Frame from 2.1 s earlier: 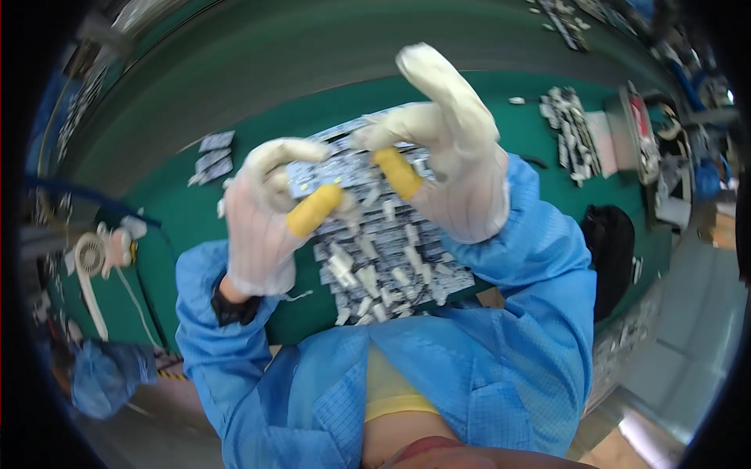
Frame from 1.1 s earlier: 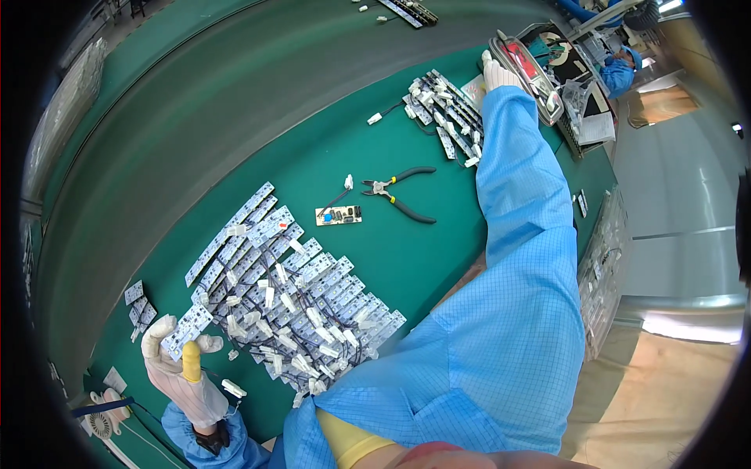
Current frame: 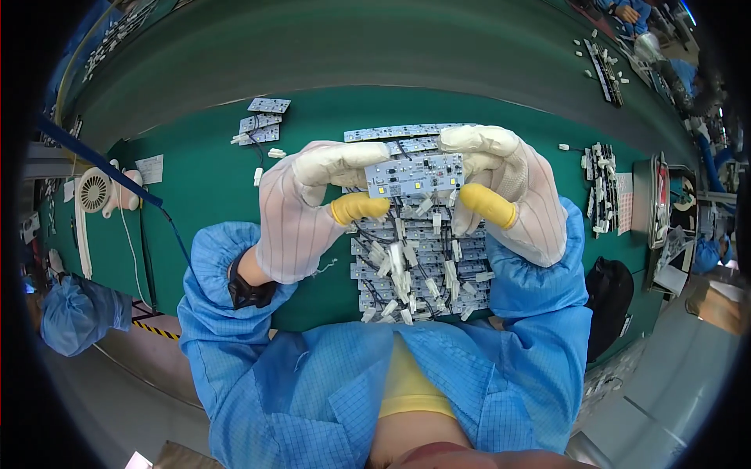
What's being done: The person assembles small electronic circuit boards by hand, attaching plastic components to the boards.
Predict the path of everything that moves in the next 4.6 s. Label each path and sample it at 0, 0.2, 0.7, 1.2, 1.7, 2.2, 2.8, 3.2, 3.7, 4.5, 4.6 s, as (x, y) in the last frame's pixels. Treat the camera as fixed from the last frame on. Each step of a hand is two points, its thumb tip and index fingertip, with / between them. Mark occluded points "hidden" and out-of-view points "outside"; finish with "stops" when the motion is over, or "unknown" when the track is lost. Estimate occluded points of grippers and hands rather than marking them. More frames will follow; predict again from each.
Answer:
small white LED circuit board: (414, 176) (412, 180) (412, 184) (404, 176) (274, 105) (267, 120) stops
small white LED circuit board: (508, 191) (508, 191) (508, 191) (508, 191) (508, 191) (513, 183) (424, 201) (421, 203) (412, 186) (345, 190) (341, 192)
left hand: (390, 217)/(379, 153) (389, 218)/(377, 154) (388, 219)/(374, 157) (367, 196)/(378, 161) (245, 113)/(257, 94) (203, 115)/(213, 82) (417, 234)/(409, 179) (411, 227)/(409, 184) (404, 205)/(389, 154) (347, 210)/(322, 166) (343, 214)/(319, 169)
right hand: (461, 195)/(447, 140) (461, 201)/(446, 144) (455, 209)/(448, 145) (449, 169)/(432, 169) (591, 143)/(588, 102) (513, 192)/(522, 150) (503, 185)/(507, 95) (459, 181)/(504, 136) (488, 173)/(557, 131) (634, 175)/(637, 158) (633, 174)/(635, 157)

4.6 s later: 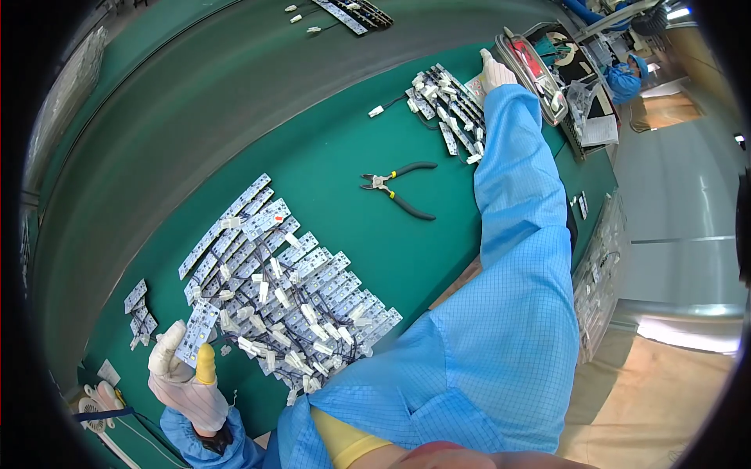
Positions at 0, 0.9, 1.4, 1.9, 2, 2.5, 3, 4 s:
small white LED circuit board: (197, 332) (227, 319) (216, 307) (218, 309) (217, 310) (209, 299) (130, 278) (119, 299)
small white LED circuit board: (266, 219) (266, 219) (266, 219) (266, 219) (266, 219) (266, 219) (266, 219) (212, 284)
left hand: (207, 348)/(172, 326) (249, 352)/(196, 308) (222, 348)/(187, 301) (220, 341)/(184, 305) (221, 342)/(182, 306) (215, 319)/(191, 292) (119, 308)/(116, 283) (217, 333)/(172, 318)
right hand: (490, 69)/(483, 51) (258, 329)/(220, 285) (236, 323)/(208, 269) (245, 324)/(209, 275) (245, 328)/(208, 277) (220, 298)/(213, 277) (269, 182)/(245, 142) (208, 311)/(177, 226)

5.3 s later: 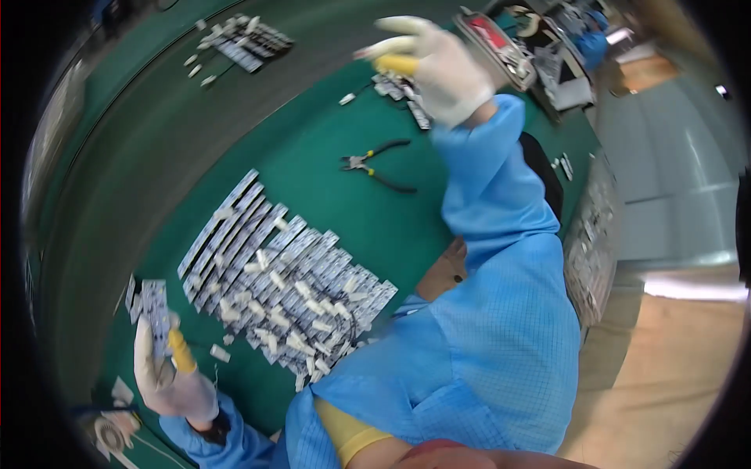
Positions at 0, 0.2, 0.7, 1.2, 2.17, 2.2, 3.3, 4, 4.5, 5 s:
small white LED circuit board: (155, 314) (151, 317) (161, 323) (196, 322) (232, 281) (232, 281) (226, 293) (231, 278) (131, 301) hidden
pile of small wired circuit boards: (135, 301) (135, 301) (135, 301) (135, 301) (135, 301) (135, 301) (135, 301) (135, 301) (135, 301) (96, 308)
left hand: (171, 334)/(139, 317) (164, 335)/(138, 315) (174, 340)/(144, 321) (199, 340)/(170, 315) (228, 335)/(191, 292) (227, 338)/(190, 292) (220, 335)/(182, 302) (220, 317)/(204, 284) (122, 316)/(117, 301) (106, 295)/(86, 286)
right hand: (388, 78)/(382, 42) (533, 81)/(523, 71) (525, 85)/(540, 82) (485, 43)/(486, 9) (226, 299)/(201, 253) (229, 301)/(203, 254) (236, 313)/(199, 269) (229, 304)/(197, 256) (226, 287)/(191, 253) (220, 270)/(196, 248)

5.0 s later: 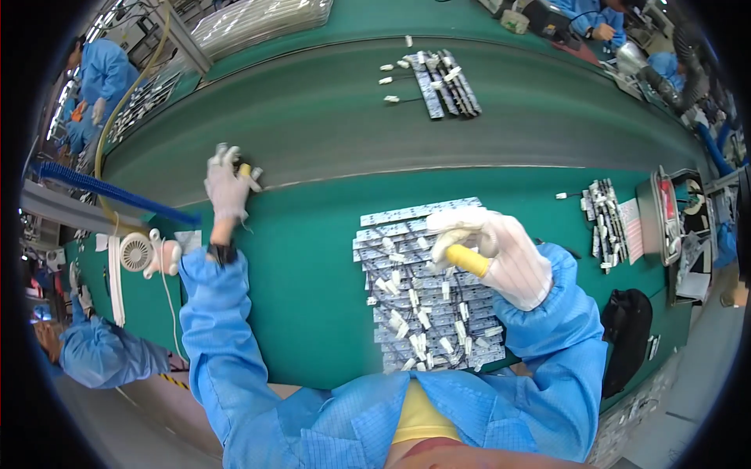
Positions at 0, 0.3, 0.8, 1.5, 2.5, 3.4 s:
pile of small wired circuit boards: (243, 172) (256, 115) (244, 131) stops
bunch of long wired LED strips: (444, 84) (444, 84) (427, 82) (438, 215) stops
long white LED strip board: hidden hidden hidden (440, 173) (435, 184) (389, 185)
left hand: (251, 171)/(239, 148) (242, 105)/(224, 98) (443, 322)/(467, 275) (418, 275)/(421, 237) (316, 217)/(368, 203) (290, 219)/(325, 196)
right hand: (445, 254)/(433, 225) (448, 171)/(445, 147) (447, 108)/(449, 89) (485, 179)/(476, 154) (512, 195)/(512, 177) (487, 223)/(476, 208)

